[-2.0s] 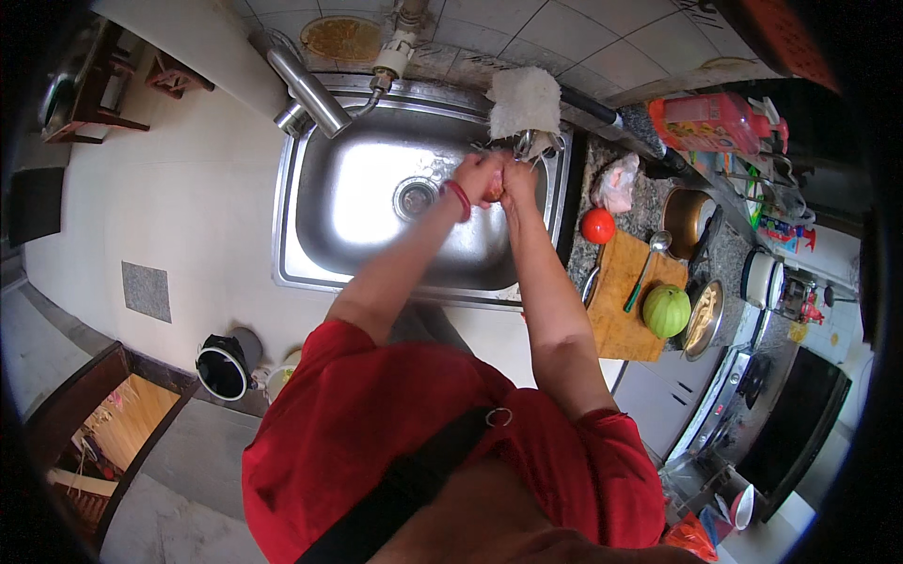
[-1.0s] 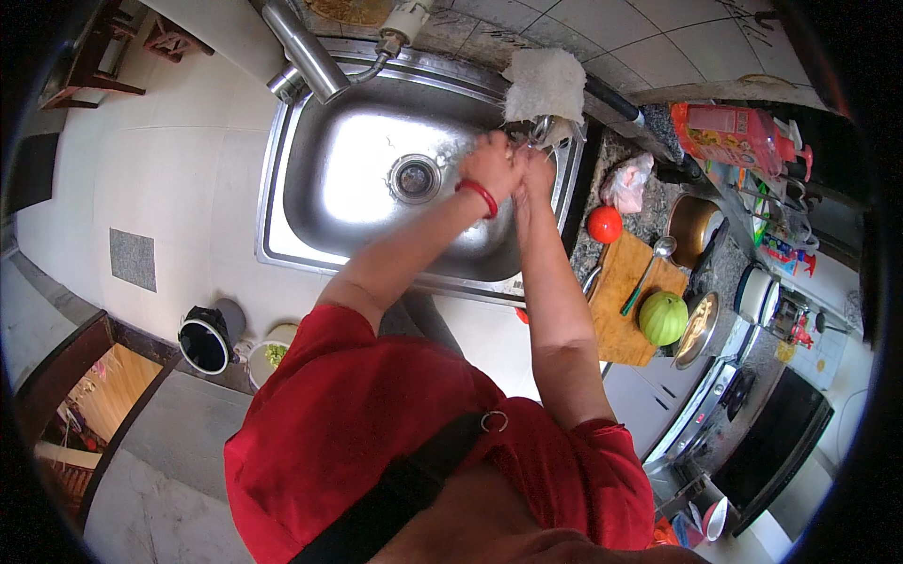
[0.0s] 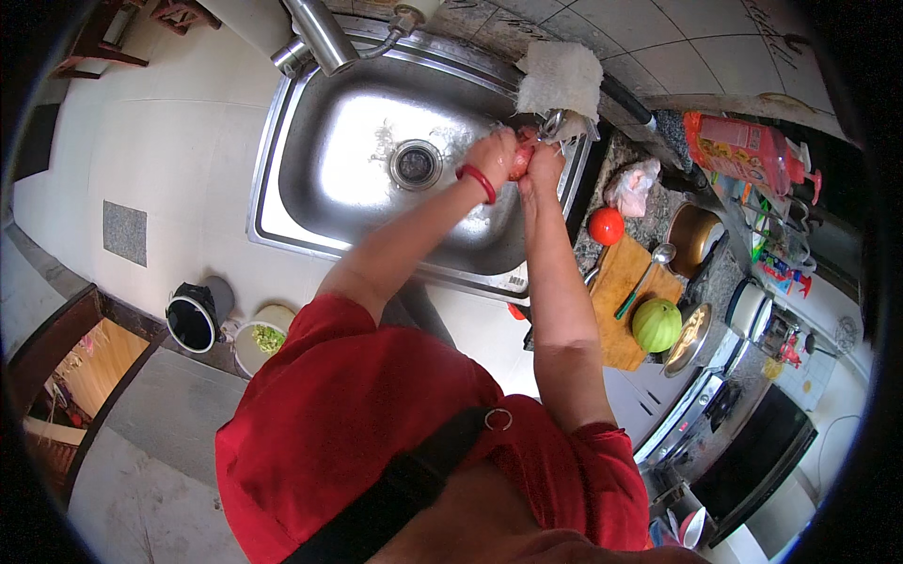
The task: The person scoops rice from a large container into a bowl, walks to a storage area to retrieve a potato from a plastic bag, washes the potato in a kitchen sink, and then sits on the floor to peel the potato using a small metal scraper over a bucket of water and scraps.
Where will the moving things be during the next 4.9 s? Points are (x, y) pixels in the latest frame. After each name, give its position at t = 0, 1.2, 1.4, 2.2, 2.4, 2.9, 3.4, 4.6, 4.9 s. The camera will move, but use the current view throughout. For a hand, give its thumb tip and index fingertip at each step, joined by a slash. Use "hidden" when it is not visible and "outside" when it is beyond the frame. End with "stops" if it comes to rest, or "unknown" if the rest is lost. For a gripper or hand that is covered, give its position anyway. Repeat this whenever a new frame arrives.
red-skinned potato: (521, 155) (530, 160) (507, 153) (511, 171) (508, 174) (499, 166) (499, 166) (516, 153) (515, 152)
left hand: (518, 141)/(506, 138) (516, 139)/(514, 135) (498, 124)/(500, 136) (515, 130)/(514, 134) (510, 128)/(504, 133) (492, 144)/(507, 156) (488, 141)/(489, 145) (509, 131)/(505, 132) (505, 128)/(515, 144)
right hand: (527, 132)/(526, 130) (545, 140)/(538, 138) (516, 134)/(515, 137) (522, 136)/(510, 138) (520, 139)/(512, 131) (512, 136)/(508, 143) (514, 136)/(510, 141) (524, 130)/(525, 131) (529, 128)/(523, 123)

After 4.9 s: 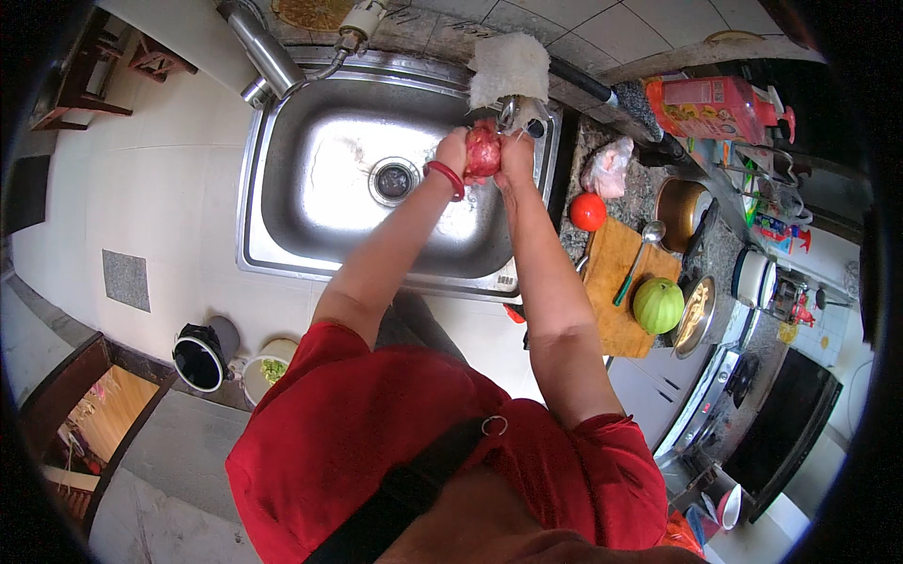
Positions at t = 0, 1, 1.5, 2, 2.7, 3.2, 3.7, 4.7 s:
red-skinned potato: (483, 151) (483, 151) (478, 164) (481, 156) (489, 147) (461, 149) (415, 155) (262, 356)
small metal scraper: hidden hidden hidden hidden hidden (574, 171) (518, 136) (386, 211)
left hand: (469, 129)/(482, 144) (467, 122)/(474, 129) (485, 140)/(470, 140) (463, 119)/(494, 137) (494, 132)/(481, 124) (468, 169)/(455, 130) (421, 174)/(421, 159) (240, 361)/(246, 344)
right hand: (492, 125)/(486, 121) (507, 137)/(497, 137) (500, 135)/(495, 145) (648, 98)/(648, 95) (722, 79)/(728, 70) (609, 154)/(601, 150) (544, 105)/(537, 100) (386, 195)/(377, 196)

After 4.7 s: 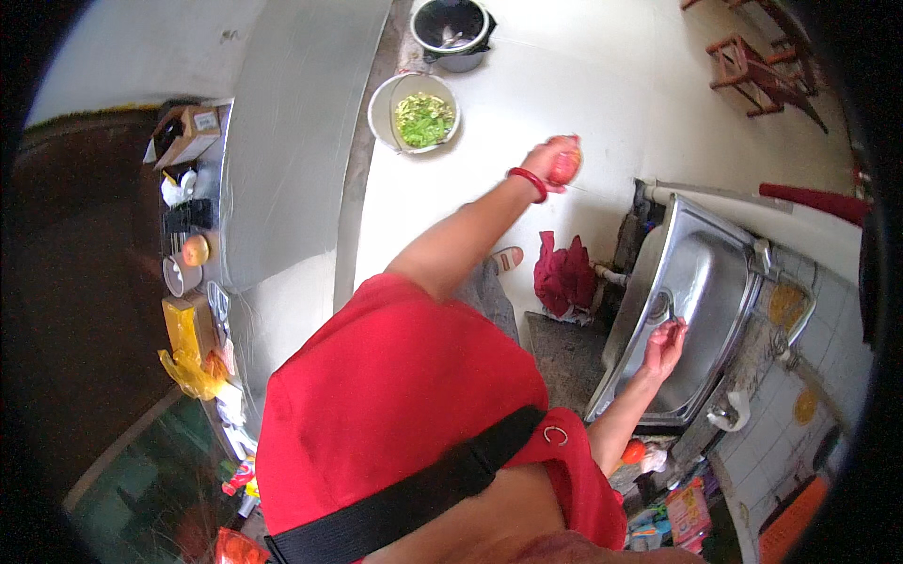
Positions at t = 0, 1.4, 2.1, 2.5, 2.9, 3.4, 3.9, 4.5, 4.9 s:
red-skinned potato: (563, 164) (401, 118) (402, 125) (393, 124) (396, 122) (393, 126) (395, 117) (399, 120) (402, 119)
small metal scraper: (670, 324) (438, 104) (417, 106) (417, 104) (414, 102) (427, 98) (415, 104) (425, 98) (433, 96)
left hand: (574, 142)/(572, 144) (393, 108)/(405, 107) (394, 112)/(407, 112) (383, 114)/(399, 113) (389, 115)/(401, 110) (383, 116)/(399, 113) (383, 111)/(395, 106) (391, 113)/(402, 110) (392, 111)/(403, 109)
right hand: (684, 330)/(683, 321) (432, 109)/(432, 108) (409, 111)/(409, 108) (409, 107)/(405, 109) (405, 109)/(402, 106) (414, 102)/(412, 103) (405, 112)/(402, 104) (415, 101)/(410, 100) (423, 99)/(420, 99)

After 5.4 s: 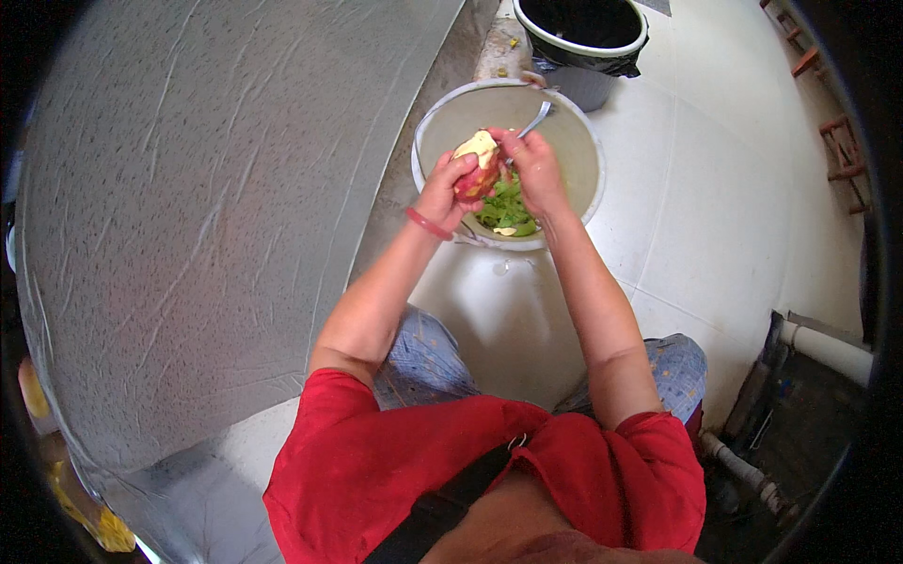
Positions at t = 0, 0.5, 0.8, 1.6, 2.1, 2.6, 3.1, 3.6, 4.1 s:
red-skinned potato: (477, 165) (474, 167) (487, 178) (463, 182) (499, 205) (519, 223) (490, 163) (486, 159) (492, 180)
small metal scraper: (528, 130) (529, 132) (541, 134) (544, 131) (517, 149) (557, 135) (539, 139) (522, 142) (543, 135)
left hand: (472, 155)/(487, 147) (460, 155)/(486, 152) (468, 159)/(499, 158) (445, 144)/(474, 152) (499, 169)/(504, 178) (524, 187)/(525, 200) (472, 145)/(501, 147) (508, 195)/(484, 147) (490, 213)/(497, 155)
right hand: (503, 139)/(495, 135) (512, 136)/(494, 133) (530, 131)/(521, 133) (523, 136)/(526, 136) (505, 155)/(505, 151) (540, 134)/(537, 137) (527, 142)/(515, 138) (504, 156)/(499, 142) (531, 137)/(519, 140)

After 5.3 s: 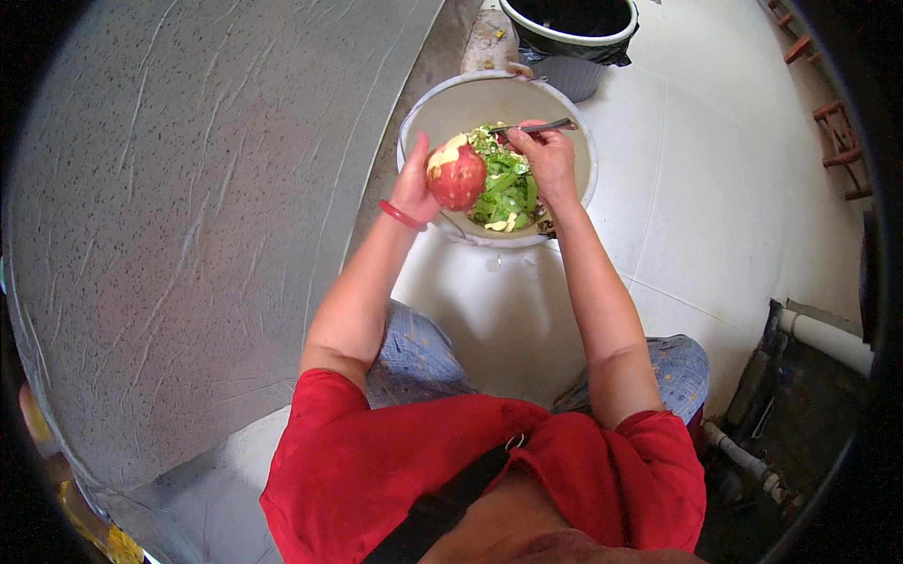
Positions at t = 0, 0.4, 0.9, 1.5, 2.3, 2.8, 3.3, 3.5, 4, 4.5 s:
red-skinned potato: (456, 173) (481, 196) (486, 207) (491, 208) (468, 177) (460, 172) (469, 174) (453, 165) (469, 157) (463, 159)
small metal scraper: (533, 128) (509, 153) (524, 140) (517, 140) (506, 145) (524, 136) (521, 133) (526, 135) (509, 140) (522, 135)
left hand: (440, 141)/(468, 140) (480, 162)/(488, 155) (486, 171)/(493, 160) (490, 171)/(491, 180) (460, 144)/(472, 147) (448, 138)/(481, 144) (458, 141)/(466, 148) (433, 133)/(466, 138) (490, 195)/(462, 140) (473, 176)/(466, 135)
right hand: (512, 134)/(512, 131) (493, 161)/(494, 151) (515, 145)/(510, 146) (513, 144)/(510, 150) (489, 158)/(483, 153) (511, 138)/(497, 139) (504, 136)/(494, 134) (508, 139)/(495, 139) (493, 149)/(484, 145) (505, 137)/(490, 136)

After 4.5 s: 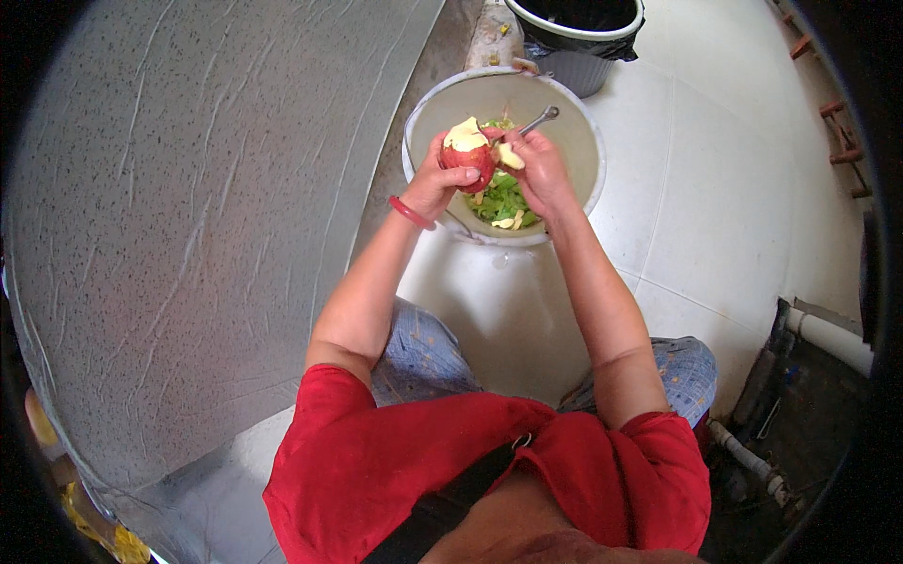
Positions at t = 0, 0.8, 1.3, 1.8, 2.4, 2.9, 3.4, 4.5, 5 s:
red-skinned potato: (467, 155) (464, 180) (462, 164) (455, 170) (489, 207) (493, 197) (472, 149) (474, 168) (462, 156)
small metal scraper: (526, 130) (526, 127) (501, 132) (522, 146) (505, 141) (552, 126) (527, 153) (525, 128) (503, 133)
left hand: (477, 172)/(469, 131) (452, 198)/(475, 152) (459, 170)/(473, 140) (426, 144)/(473, 145) (497, 169)/(509, 180) (487, 154)/(508, 169) (442, 132)/(456, 121) (463, 141)/(487, 147) (446, 129)/(472, 133)
right hand: (509, 132)/(493, 131) (506, 132)/(498, 135) (483, 148)/(472, 132) (518, 144)/(523, 141) (495, 153)/(501, 154) (534, 125)/(532, 134) (515, 145)/(503, 145) (510, 130)/(500, 132) (485, 146)/(477, 133)

